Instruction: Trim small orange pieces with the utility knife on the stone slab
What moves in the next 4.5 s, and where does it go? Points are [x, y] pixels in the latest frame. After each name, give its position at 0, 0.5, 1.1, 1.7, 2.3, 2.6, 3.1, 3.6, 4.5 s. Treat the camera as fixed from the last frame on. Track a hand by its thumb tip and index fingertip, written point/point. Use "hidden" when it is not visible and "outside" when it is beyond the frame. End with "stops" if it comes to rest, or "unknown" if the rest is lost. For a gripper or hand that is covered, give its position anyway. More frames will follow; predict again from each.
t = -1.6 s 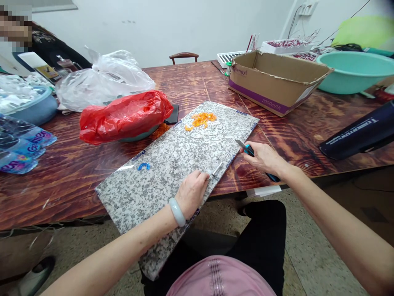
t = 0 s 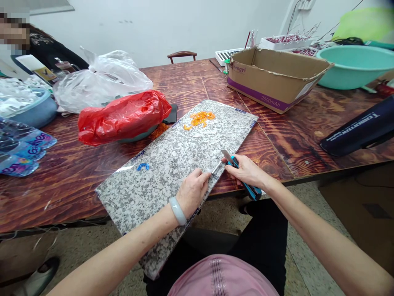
blue and black utility knife: [239, 171] [239, 171] [227, 182] [224, 181] [223, 180] [227, 185] [237, 158] [226, 157] [235, 146]
left hand: [208, 180]/[213, 176] [207, 180]/[212, 176] [206, 179]/[209, 180] [207, 180]/[209, 180] [202, 178]/[202, 180] [199, 182]/[201, 184] stops
right hand: [226, 167]/[222, 162] [227, 166]/[223, 162] [223, 184]/[227, 184] [224, 185]/[226, 183] [225, 185]/[226, 183] [227, 189]/[229, 187] [231, 160]/[235, 160] [226, 161]/[226, 157] [230, 150]/[233, 149]

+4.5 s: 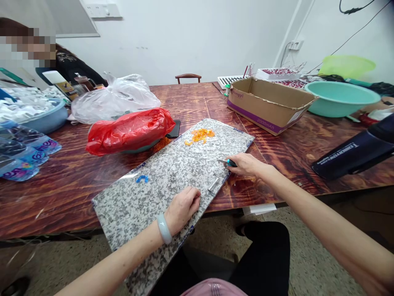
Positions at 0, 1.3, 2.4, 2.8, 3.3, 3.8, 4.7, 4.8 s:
blue and black utility knife: [233, 164] [240, 164] [238, 185] [240, 186] [236, 186] stops
left hand: [198, 198]/[201, 201] [198, 198]/[200, 200] [201, 198]/[202, 200] [206, 194]/[207, 197] [203, 202]/[209, 196] [209, 192]/[209, 195] stops
right hand: [228, 167]/[231, 166] [239, 167]/[241, 166] [231, 187]/[235, 189] [233, 187]/[235, 190] [226, 184]/[223, 182] [225, 184]/[222, 181] [224, 185]/[220, 178] [223, 186]/[220, 178]

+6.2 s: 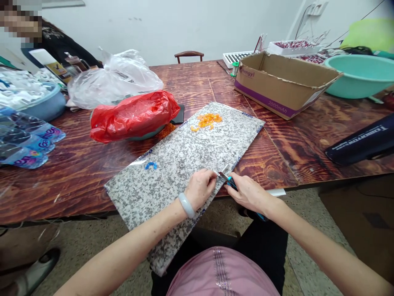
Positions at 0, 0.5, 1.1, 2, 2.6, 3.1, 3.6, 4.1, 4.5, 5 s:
blue and black utility knife: [234, 185] [232, 186] [228, 183] [233, 190] [248, 179] [237, 160] [248, 158] [245, 169] stops
right hand: [228, 186]/[231, 186] [229, 188]/[232, 186] [230, 186]/[231, 184] [232, 193]/[234, 191] [240, 177]/[242, 180] [233, 162]/[234, 161] [241, 157]/[241, 157] [238, 167]/[236, 167] [237, 168]/[232, 164] [236, 169]/[231, 164]

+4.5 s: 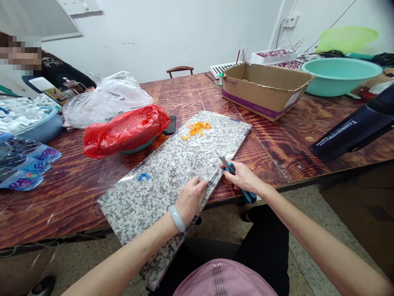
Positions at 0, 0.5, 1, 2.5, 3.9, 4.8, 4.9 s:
blue and black utility knife: [235, 173] [234, 175] [234, 176] [235, 177] [220, 188] stops
left hand: [207, 187]/[210, 186] [208, 184]/[210, 185] [208, 183]/[207, 186] [206, 185]/[210, 185] [205, 186]/[208, 187] [202, 187]/[203, 188] [194, 182]/[195, 184]
right hand: [225, 172]/[221, 169] [225, 174]/[220, 169] [224, 174]/[219, 168] [224, 174]/[220, 169] [220, 193]/[222, 190] [219, 191]/[220, 189] [221, 194]/[223, 192]

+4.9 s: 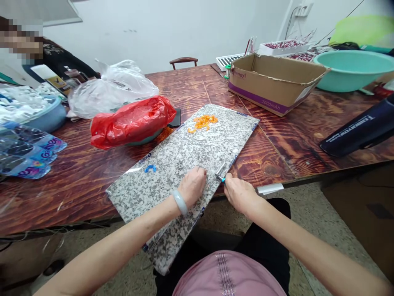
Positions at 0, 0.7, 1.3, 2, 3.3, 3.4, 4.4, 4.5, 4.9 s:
blue and black utility knife: [225, 181] [228, 185] [232, 160] [242, 152] [246, 160] [245, 162] [242, 170] stops
left hand: [201, 174]/[202, 176] [210, 180]/[211, 182] [212, 178]/[213, 180] [216, 177]/[213, 181] [215, 182]/[216, 181] [214, 181]/[216, 179] [215, 177]/[217, 177] stops
right hand: [228, 187]/[229, 184] [230, 190]/[231, 188] [229, 162]/[229, 161] [239, 155]/[240, 154] [239, 158]/[238, 158] [238, 160]/[237, 160] [230, 167]/[226, 162] stops

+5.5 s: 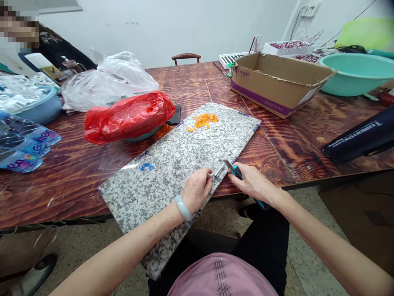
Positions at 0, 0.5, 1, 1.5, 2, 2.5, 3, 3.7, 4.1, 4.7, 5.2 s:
blue and black utility knife: [240, 176] [244, 175] [242, 175] [243, 175] [231, 185] [228, 185] [225, 182] [223, 182] [232, 189] [244, 189] [247, 184]
left hand: [210, 179]/[214, 176] [209, 179]/[212, 179] [210, 179]/[212, 181] [209, 179]/[213, 181] [210, 180]/[212, 180] [210, 180]/[213, 180] [211, 180]/[213, 181] [205, 181]/[206, 183] [202, 184]/[203, 185] [207, 183]/[209, 186] [212, 179]/[213, 182]
right hand: [232, 174]/[234, 176] [231, 171]/[231, 170] [228, 170]/[225, 165] [229, 169]/[226, 165] [226, 186]/[229, 187] [226, 188]/[228, 186] [227, 188]/[228, 186] [226, 187]/[228, 185] [228, 192]/[232, 192] [237, 188]/[243, 191] [239, 181]/[244, 185]

